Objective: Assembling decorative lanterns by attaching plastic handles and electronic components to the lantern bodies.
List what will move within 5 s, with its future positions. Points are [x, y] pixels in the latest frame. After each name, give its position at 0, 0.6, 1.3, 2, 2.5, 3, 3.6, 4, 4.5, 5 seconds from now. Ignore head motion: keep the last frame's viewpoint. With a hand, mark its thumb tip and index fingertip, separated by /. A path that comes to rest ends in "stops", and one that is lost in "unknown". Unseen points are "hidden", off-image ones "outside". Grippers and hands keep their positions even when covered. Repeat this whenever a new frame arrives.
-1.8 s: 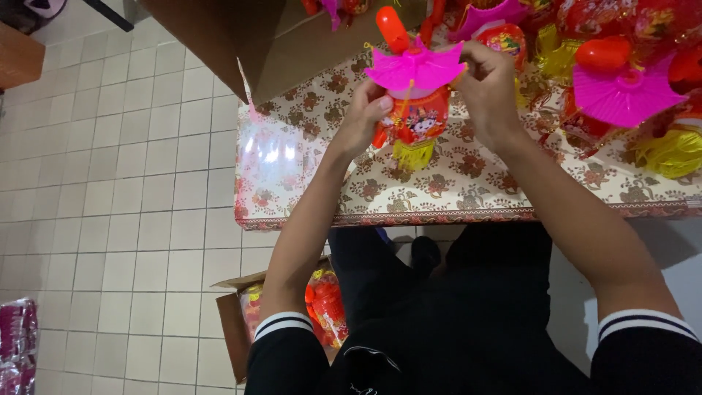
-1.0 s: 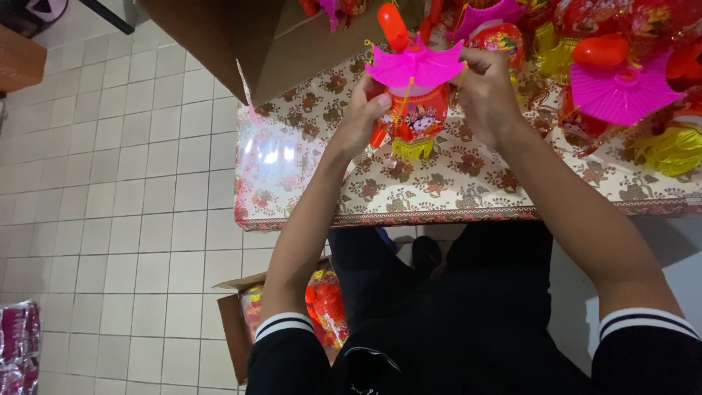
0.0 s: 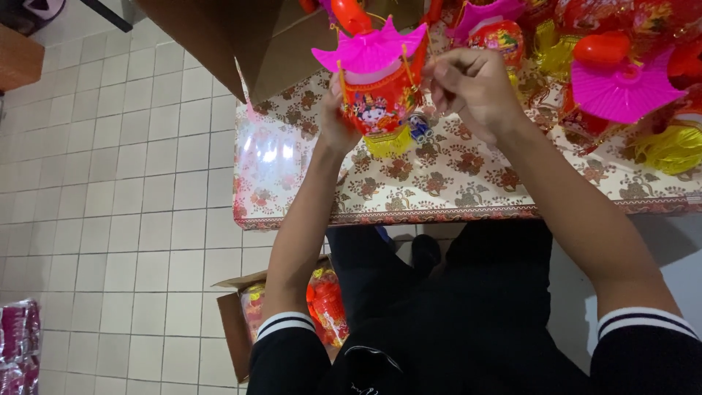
red lantern with pink roof and yellow tassel: [377, 90] [381, 112] [392, 66] [425, 43] outside outside outside outside outside [650, 173]
left hand: [347, 92]/[364, 64] [346, 112]/[388, 71] [365, 80]/[365, 49] [385, 62]/[357, 16] [602, 68]/[589, 23] outside outside [684, 94]/outside [659, 123]/outside [453, 57]/[444, 42]
right hand: [433, 68]/[427, 76] [431, 73]/[424, 61] [452, 64]/[445, 36] [447, 79]/[476, 18] outside outside outside outside outside [534, 77]/[530, 74]

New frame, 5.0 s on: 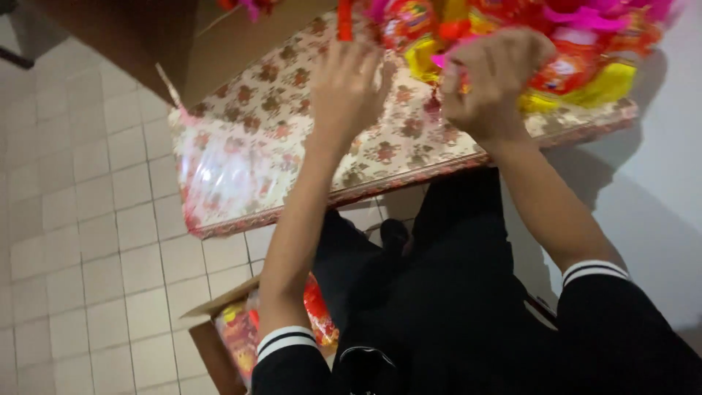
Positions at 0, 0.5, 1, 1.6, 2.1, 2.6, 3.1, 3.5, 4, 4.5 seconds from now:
red lantern with pink roof and yellow tassel: [254, 4] [254, 4] [281, 34] [280, 36] [188, 55] [148, 92] [215, 125] [241, 147] [236, 137] [236, 137]
orange-red plastic lantern handle: hidden hidden hidden hidden [304, 112] [365, 90] [359, 82] [356, 85] [349, 91] [357, 86]
left hand: [392, 58]/[382, 46] [276, 43]/[257, 22] [250, 51]/[251, 34] [258, 53]/[267, 34] [262, 68]/[271, 43] [219, 85]/[237, 44] [219, 95]/[226, 84] [250, 118]/[254, 116] [231, 70]/[259, 74] [343, 98]/[338, 76]
right hand: [461, 66]/[458, 65] [323, 87]/[334, 83] [356, 84]/[364, 81] [354, 111]/[368, 91] [341, 131]/[322, 75] [341, 104]/[351, 94] [369, 90]/[355, 69] [350, 91]/[353, 73] [352, 95]/[349, 80] [355, 95]/[354, 74]

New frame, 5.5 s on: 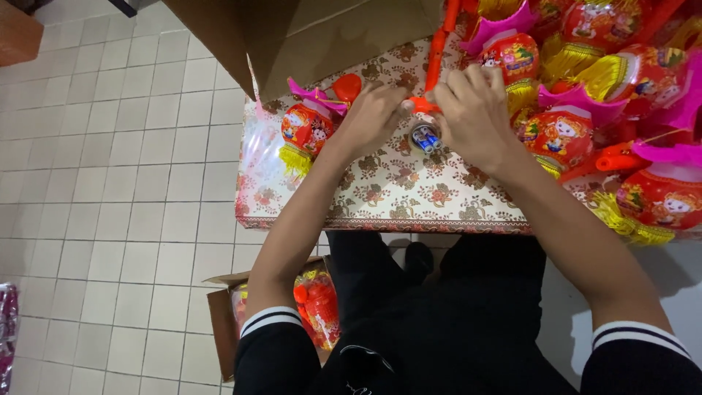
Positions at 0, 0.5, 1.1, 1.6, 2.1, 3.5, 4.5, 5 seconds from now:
orange-red plastic lantern handle: [426, 105] [428, 93] [429, 93] [425, 99] [427, 104] [442, 92] [396, 68] [403, 78]
left hand: [403, 99]/[400, 118] [407, 96]/[409, 87] [406, 96]/[411, 86] [406, 93]/[406, 92] [408, 89]/[404, 101] [400, 92]/[387, 108] [399, 82]/[397, 54] [406, 85]/[402, 84]
right hand: [438, 101]/[439, 96] [428, 101]/[430, 81] [430, 102]/[436, 83] [421, 108]/[422, 85] [414, 113]/[421, 81] [421, 96]/[434, 74] [414, 157]/[419, 115] [431, 147]/[423, 134]

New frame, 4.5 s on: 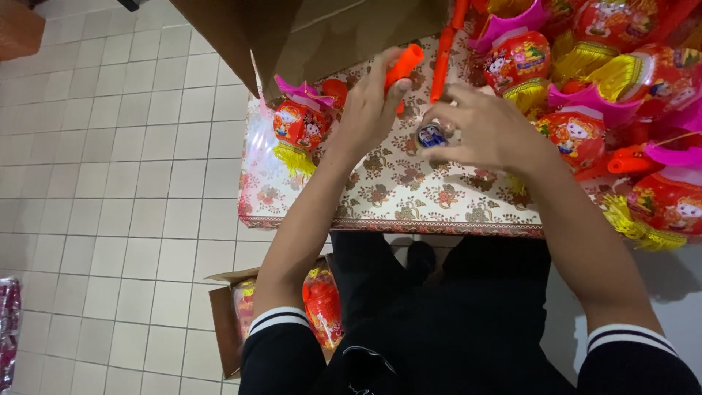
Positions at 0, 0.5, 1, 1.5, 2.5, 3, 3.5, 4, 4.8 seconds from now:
orange-red plastic lantern handle: [401, 67] [409, 77] [410, 80] [413, 86] [422, 96] [425, 96] [437, 99] [451, 79] [439, 105]
blue and white batteries: [431, 136] [430, 136] [428, 106] [439, 90] [446, 91] [434, 93] [460, 79] [444, 75] hidden
left hand: [405, 82]/[403, 53] [412, 85]/[407, 84] [413, 89]/[410, 85] [410, 97]/[420, 78] [425, 108]/[425, 90] [418, 110]/[433, 89] [418, 100]/[424, 95] [388, 112]/[398, 106] [424, 101]/[431, 89]
right hand: [420, 158]/[425, 115] [436, 148]/[428, 135] [429, 116]/[433, 97] [443, 94]/[451, 74] [454, 90]/[469, 90] [436, 98]/[442, 83] [456, 88]/[454, 75] [444, 82]/[446, 76] [431, 116]/[438, 97]

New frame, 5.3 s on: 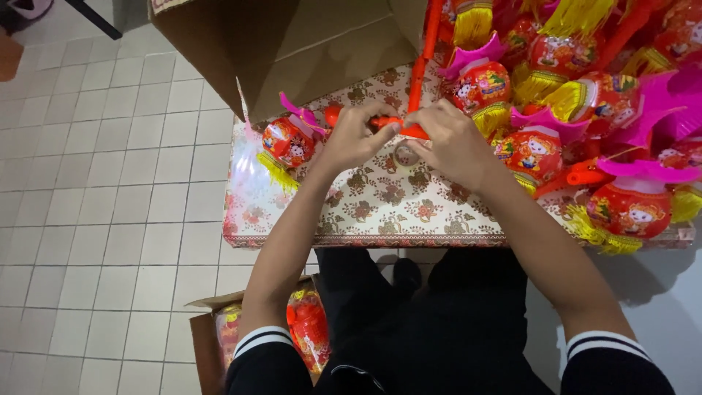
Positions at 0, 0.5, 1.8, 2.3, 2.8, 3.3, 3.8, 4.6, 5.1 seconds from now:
red lantern with pink roof and yellow tassel: [290, 142] [290, 142] [290, 142] [290, 142] [290, 142] [290, 142] [290, 142] [321, 142] [299, 126]
orange-red plastic lantern handle: [414, 131] [404, 130] [420, 120] [421, 120] [415, 121] [412, 124] [412, 123] [422, 101] [405, 120]
left hand: [399, 128]/[399, 118] [402, 137]/[406, 120] [398, 130]/[400, 113] [397, 123]/[401, 109] [396, 123]/[401, 108] [397, 123]/[402, 111] [396, 125]/[400, 114] [345, 79]/[342, 68] [398, 131]/[401, 96]
right hand: [408, 141]/[409, 125] [415, 127]/[414, 127] [413, 125]/[414, 109] [404, 130]/[415, 110] [403, 135]/[411, 110] [401, 134]/[407, 117] [401, 135]/[404, 112] [431, 98]/[420, 92] [399, 126]/[400, 113]

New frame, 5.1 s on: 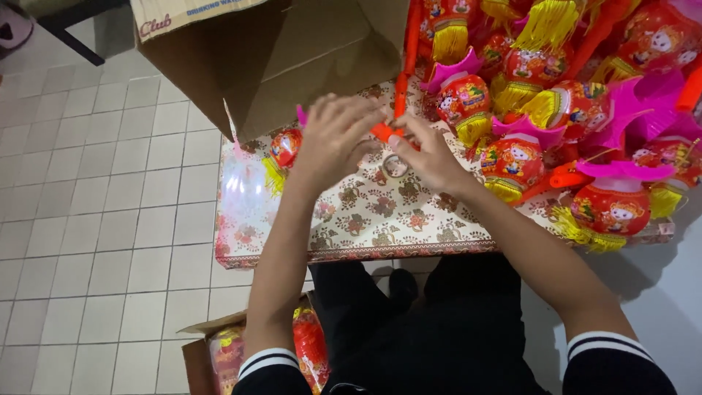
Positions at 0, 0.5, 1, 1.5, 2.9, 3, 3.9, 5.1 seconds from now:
red lantern with pink roof and yellow tassel: [290, 147] [290, 147] [311, 155] [323, 134] [302, 126] [297, 126] [283, 136] [283, 136]
orange-red plastic lantern handle: [392, 136] [396, 145] [405, 128] [402, 112] [403, 125] [399, 127] [399, 141] [395, 137]
left hand: [386, 148]/[387, 114] [378, 138]/[377, 121] [315, 111]/[311, 136] [265, 95]/[303, 89] [297, 94]/[295, 106] [292, 92]/[287, 107] [388, 149]/[381, 131] [386, 145]/[384, 126]
right hand: [386, 142]/[387, 130] [397, 132]/[387, 150] [403, 126]/[404, 120] [401, 123]/[396, 107] [400, 139]/[399, 120] [398, 144]/[395, 124] [392, 144]/[392, 136] [393, 146]/[392, 133]

